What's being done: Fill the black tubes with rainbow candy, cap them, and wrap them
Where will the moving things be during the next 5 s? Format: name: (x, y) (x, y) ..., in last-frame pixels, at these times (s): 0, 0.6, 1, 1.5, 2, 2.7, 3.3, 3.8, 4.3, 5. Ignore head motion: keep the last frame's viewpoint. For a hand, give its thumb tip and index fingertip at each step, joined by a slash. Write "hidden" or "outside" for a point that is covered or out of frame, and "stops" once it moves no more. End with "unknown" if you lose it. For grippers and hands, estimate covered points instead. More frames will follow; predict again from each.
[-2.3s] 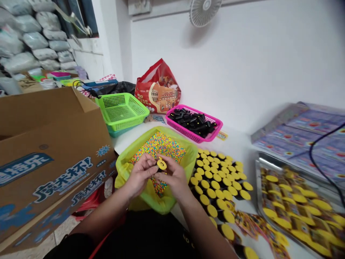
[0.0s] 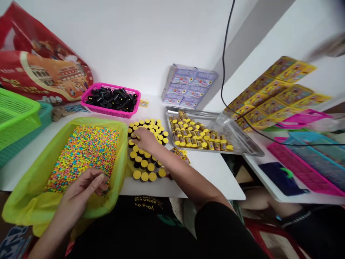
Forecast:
black tube: hidden hidden hidden hidden (102, 127) (95, 152) (94, 168) (93, 172) (89, 176) (88, 178)
left hand: (104, 177)/(106, 178) (102, 176)/(96, 191) (103, 172)/(98, 188) (100, 170)/(97, 184) (101, 173)/(95, 188) (99, 176)/(94, 186) (98, 171)/(94, 167) (99, 177)/(90, 172) (98, 178)/(92, 172) (99, 180)/(89, 174)
right hand: (136, 138)/(135, 137) (170, 139)/(167, 140) (140, 115)/(140, 117) (119, 110)/(122, 108) (99, 121)/(102, 122) (88, 150)/(92, 151) (97, 159)/(99, 163) (170, 154)/(170, 156) unknown

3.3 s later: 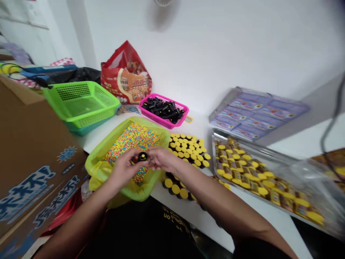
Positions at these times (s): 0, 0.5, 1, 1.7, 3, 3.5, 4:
black tube: (142, 156) (140, 159) (138, 161) (140, 162) hidden (131, 160) (131, 158)
yellow cap: hidden hidden hidden (141, 158) hidden (131, 156) (133, 154)
left hand: (146, 160)/(143, 156) (145, 166)/(138, 159) (144, 166)/(140, 159) (147, 167)/(140, 160) (137, 151)/(137, 154) (130, 150)/(126, 161) (128, 148)/(127, 158)
right hand: (145, 151)/(146, 154) (210, 178)/(209, 179) unknown

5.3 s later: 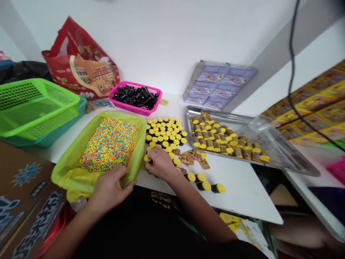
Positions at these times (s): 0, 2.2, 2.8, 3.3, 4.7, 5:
black tube: hidden hidden (121, 127) (121, 145) (119, 155) (131, 157)
left hand: (131, 180)/(126, 180) (111, 162)/(108, 168) (109, 161)/(106, 167) (98, 165)/(101, 164) (125, 160)/(117, 152) (138, 163)/(130, 155)
right hand: (148, 162)/(148, 162) (144, 111)/(145, 110) (120, 132)/(118, 126) (118, 143)/(122, 140) (215, 163)/(218, 166) (206, 159)/(205, 157)

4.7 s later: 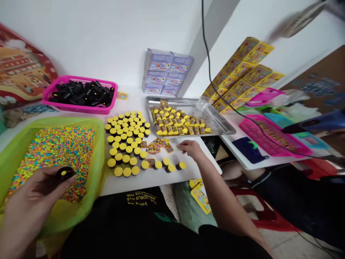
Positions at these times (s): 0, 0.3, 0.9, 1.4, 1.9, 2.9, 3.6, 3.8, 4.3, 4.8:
black tube: (65, 174) (82, 171) (77, 175) (62, 189) (26, 202) (42, 198) (39, 202) (35, 205) (33, 204) (41, 204)
yellow cap: hidden hidden (179, 142) (58, 184) (30, 193) (48, 190) (41, 190) (37, 196) (37, 194) (38, 200)
orange printed wrapper: (168, 147) (169, 148) (172, 153) stops
left hand: (74, 177)/(63, 171) (91, 175)/(82, 169) (89, 177)/(80, 172) (77, 185)/(71, 187) (48, 193)/(42, 197) (60, 189)/(52, 199) (56, 191)/(39, 211) (54, 193)/(43, 208) (42, 197)/(34, 198) (22, 207)/(44, 193)
right hand: (175, 146)/(178, 147) (169, 144)/(168, 143) (178, 144)/(183, 148) (65, 186)/(62, 182) (29, 193)/(42, 187) (40, 185)/(59, 183) (36, 195)/(49, 188) (38, 197)/(41, 192) (27, 204)/(27, 189) (28, 216)/(27, 192)

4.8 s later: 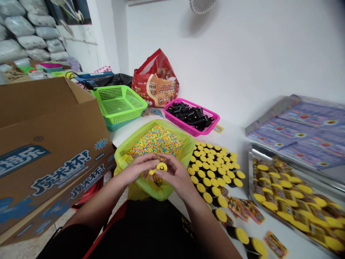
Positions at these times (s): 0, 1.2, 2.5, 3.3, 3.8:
black tube: (161, 170) (164, 170) (167, 161) (158, 171) (156, 176)
yellow cap: (161, 167) (163, 178) (168, 156) (159, 164) (157, 170)
left hand: (157, 165)/(161, 165) (161, 183)/(163, 164) (162, 167)/(165, 155) (162, 179)/(156, 173) (161, 183)/(152, 177)
right hand: (157, 171)/(158, 158) (166, 181)/(170, 166) (163, 167)/(166, 158) (156, 179)/(160, 168) (155, 180)/(158, 174)

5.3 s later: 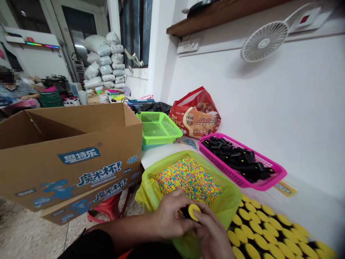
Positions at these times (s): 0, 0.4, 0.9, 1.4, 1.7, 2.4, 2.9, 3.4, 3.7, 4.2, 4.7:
black tube: (187, 212) (187, 211) outside outside outside outside outside outside outside outside outside
yellow cap: (194, 212) (191, 211) outside outside outside outside outside outside outside outside outside
lined green basket of rainbow candy: (188, 193) (188, 193) (189, 187) (190, 173) (188, 170) stops
black tube with yellow cap: hidden hidden hidden (225, 230) (225, 230) (225, 230) (225, 230) (234, 244) (231, 245) (227, 243) (221, 240)
left hand: (204, 230)/(198, 212) (196, 219)/(196, 210) (190, 244)/(201, 243) (182, 204)/(194, 206) (176, 197)/(185, 197) (220, 209)/(216, 199) (240, 216)/(236, 210) (237, 246)/(243, 246) (236, 250)/(233, 250) (234, 252)/(243, 255) (228, 251)/(228, 244)
right hand: (193, 210)/(193, 206) (191, 210)/(192, 206) outside outside outside outside outside outside outside outside outside

